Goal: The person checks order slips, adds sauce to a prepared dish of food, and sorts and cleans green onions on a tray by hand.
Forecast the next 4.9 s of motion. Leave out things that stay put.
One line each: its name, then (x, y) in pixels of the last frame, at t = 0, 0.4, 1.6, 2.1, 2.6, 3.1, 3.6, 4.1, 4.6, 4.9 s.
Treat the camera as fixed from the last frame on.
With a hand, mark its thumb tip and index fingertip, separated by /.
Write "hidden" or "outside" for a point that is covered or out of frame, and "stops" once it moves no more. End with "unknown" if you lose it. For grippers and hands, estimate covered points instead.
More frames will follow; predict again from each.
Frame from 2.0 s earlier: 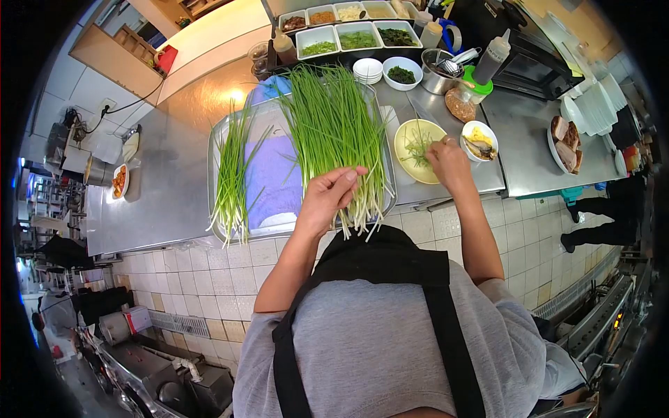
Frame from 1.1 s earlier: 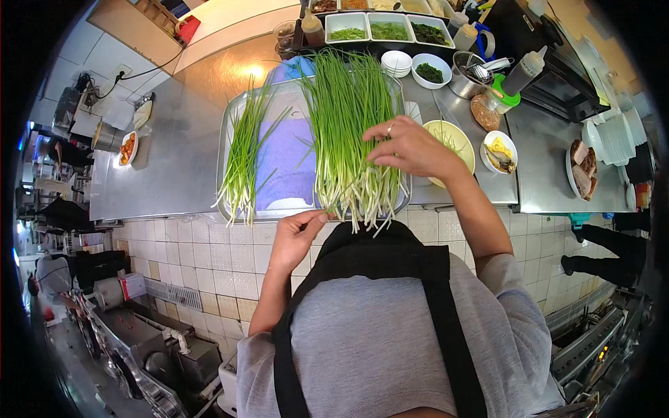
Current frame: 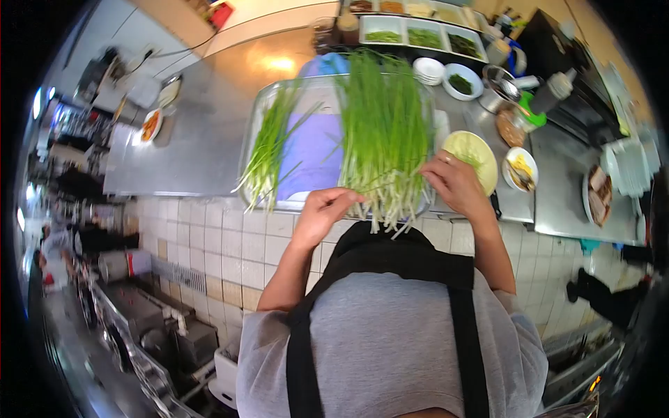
white square dish of orange glazed food: (152, 125) (152, 125) (154, 121) (167, 125) (234, 64) (284, 40) (282, 40) (280, 41) stops
small blue cloth: (324, 66) (324, 66) (324, 66) (324, 66) (336, 55) (337, 55) (343, 53) (341, 50) stops
green onion stalk: (353, 188) (289, 155) hidden hidden hidden hidden hidden hidden hidden hidden
left hand: (352, 197)/(360, 201) (286, 159)/(292, 156) (153, 126)/(162, 127) (164, 137)/(169, 136) (225, 94)/(233, 92) (288, 70)/(291, 67) (284, 72)/(288, 68) (283, 73)/(288, 69) (279, 72)/(284, 67) (279, 72)/(283, 66)
right hand: (431, 173)/(426, 169) (480, 137)/(477, 132) (437, 153)/(441, 127) (384, 75)/(384, 70) (355, 53)/(359, 55) (337, 45)/(341, 48) (343, 44)/(348, 42) (339, 42)/(343, 38) (334, 43)/(329, 39) (339, 47)/(332, 46)

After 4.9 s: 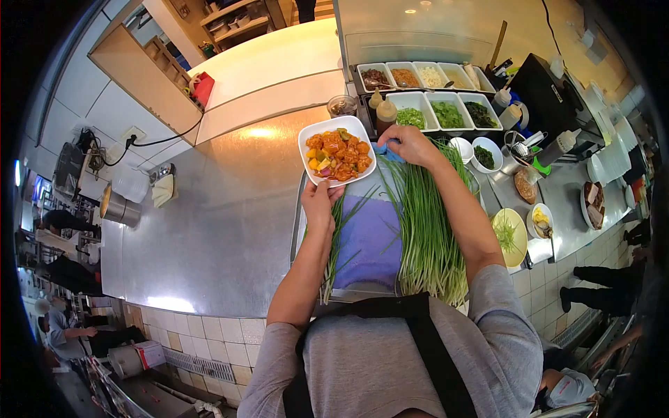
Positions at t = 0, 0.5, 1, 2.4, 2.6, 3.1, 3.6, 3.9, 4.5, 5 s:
white square dish of orange glazed food: (337, 152) (333, 149) (325, 151) (350, 73) (356, 73) (359, 74) (367, 75) (362, 76) (356, 74) (321, 92)
small metal spoon: hidden hidden hidden hidden (409, 83) (411, 83) (377, 50) (376, 54) hidden hidden
left hand: (326, 181)/(327, 171) (323, 178)/(324, 171) (306, 180)/(310, 175) (336, 81)/(337, 86) (343, 79)/(343, 86) (347, 81)/(347, 87) (353, 81)/(354, 88) (350, 82)/(350, 88) (344, 81)/(343, 87) (297, 114)/(301, 115)
right hand: (390, 147)/(382, 145) (386, 148)/(378, 145) (393, 150)/(392, 151) (417, 83)/(418, 83) (418, 83)/(415, 83) (416, 83)/(418, 85) (393, 54)/(388, 54) (392, 58)/(387, 59) (417, 90)/(419, 91) (503, 119)/(520, 119)

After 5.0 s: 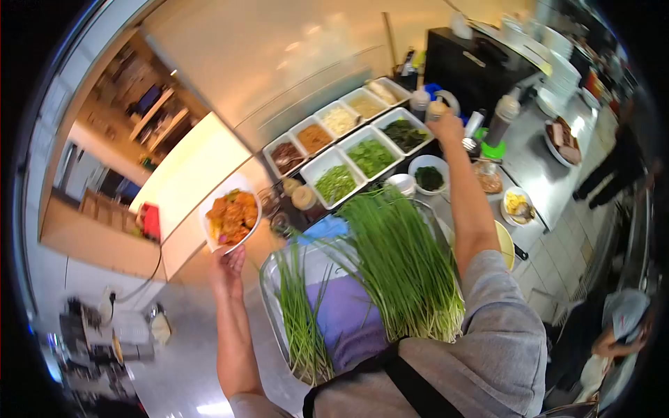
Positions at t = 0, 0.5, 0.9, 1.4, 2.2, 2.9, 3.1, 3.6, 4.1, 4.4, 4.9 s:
white square dish of orange glazed food: (231, 214) (265, 255) (275, 262) (244, 239) (214, 229) (204, 222) stops
squeeze bottle of yellow-orange sauce: (437, 112) (328, 152) (291, 212) (314, 161) (414, 107) (419, 105) (423, 93) (439, 116) stops
left hand: (222, 247)/(227, 242) (250, 293)/(259, 288) (262, 299)/(267, 291) (235, 277)/(240, 267) (211, 245)/(214, 243) (217, 347)/(216, 341) (224, 405)/(219, 404) outside (323, 396)/(310, 392) (339, 400)/(333, 397) (345, 411)/(339, 407)
right hand: (429, 123)/(447, 111) (349, 164)/(330, 134) (289, 233)/(276, 228) (304, 179)/(303, 136) (403, 112)/(416, 89) (407, 105)/(429, 88) (414, 96)/(436, 79) (425, 112)/(440, 100) (551, 240)/(538, 247) (495, 334)/(497, 323) (462, 321)/(453, 317)

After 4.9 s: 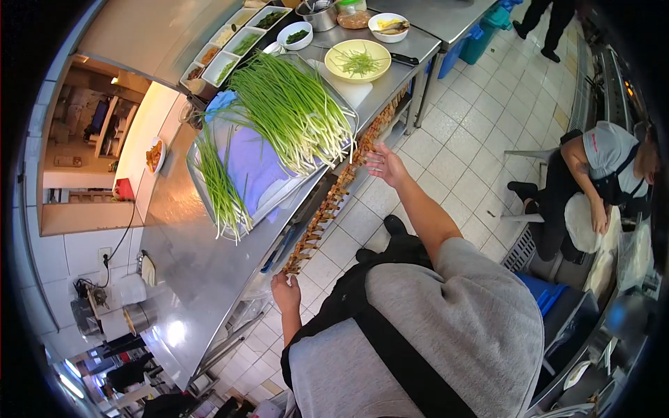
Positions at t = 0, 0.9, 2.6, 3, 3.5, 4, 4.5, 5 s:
wooden clothespin: hidden (205, 150) (175, 174) stops
green onion stalk: hidden hidden hidden hidden hidden (255, 135) (251, 138) (236, 139)
left hand: (293, 278)/(286, 275) (230, 286)/(226, 282) unknown
right hand: (379, 146)/(373, 149) (188, 154)/(188, 151) unknown

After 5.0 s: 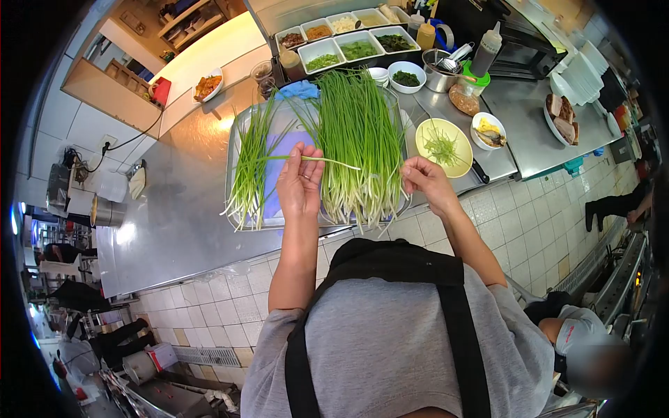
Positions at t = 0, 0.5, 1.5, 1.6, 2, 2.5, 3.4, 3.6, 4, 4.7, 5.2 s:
green onion stalk: (300, 158) (366, 131) (392, 122) (392, 122) (381, 125) (354, 160) (249, 173) hidden hidden hidden hidden
green onion stalk: hidden hidden hidden hidden hidden hidden hidden hidden (315, 151) (310, 154) (335, 139)
left hand: (295, 152)/(303, 147) (381, 136)/(387, 134) (403, 119)/(405, 118) (396, 117)/(399, 115) (383, 119)/(388, 118) (373, 173)/(378, 175) (252, 186)/(252, 183) (257, 178)/(251, 172) (318, 163)/(315, 163) (309, 154)/(315, 153) (334, 145)/(340, 143)
right hand: (403, 168)/(402, 173) (414, 177)/(414, 180) (433, 147)/(431, 146) (436, 151)/(435, 149) (456, 150)/(455, 151) (447, 147)/(445, 148) (452, 127)/(449, 123) (451, 136)/(448, 132) (447, 143)/(444, 140) (394, 157)/(391, 153) (381, 170)/(377, 165)

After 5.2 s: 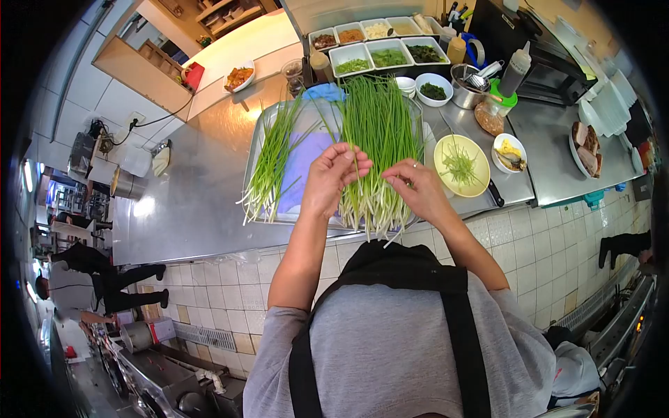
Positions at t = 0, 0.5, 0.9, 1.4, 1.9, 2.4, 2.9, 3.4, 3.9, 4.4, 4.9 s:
green onion stalk: (351, 146) (315, 156) (271, 166) hidden hidden hidden hidden hidden hidden hidden hidden
green onion stalk: hidden hidden hidden (324, 166) (362, 168) (378, 182) (263, 167) hidden hidden hidden hidden
green onion stalk: hidden hidden hidden hidden hidden hidden hidden (336, 168) (358, 161) (364, 158) (379, 157)
left hand: (349, 152)/(356, 150) (314, 170)/(316, 164) (281, 179)/(276, 173) (322, 173)/(323, 176) (389, 185)/(392, 180) (399, 210)/(401, 207) (269, 179)/(264, 175) (341, 180)/(340, 183) (373, 172)/(371, 170) (371, 161)/(371, 152) (390, 164)/(393, 157)
right hand: (393, 181)/(390, 176) (422, 165)/(418, 162) (446, 169)/(443, 165) (445, 173)/(441, 170) (410, 174)/(406, 169) (454, 154)/(446, 151) (468, 158)/(460, 153) (434, 174)/(428, 171) (395, 190)/(393, 190) (451, 185)/(447, 186) (425, 202)/(424, 204)

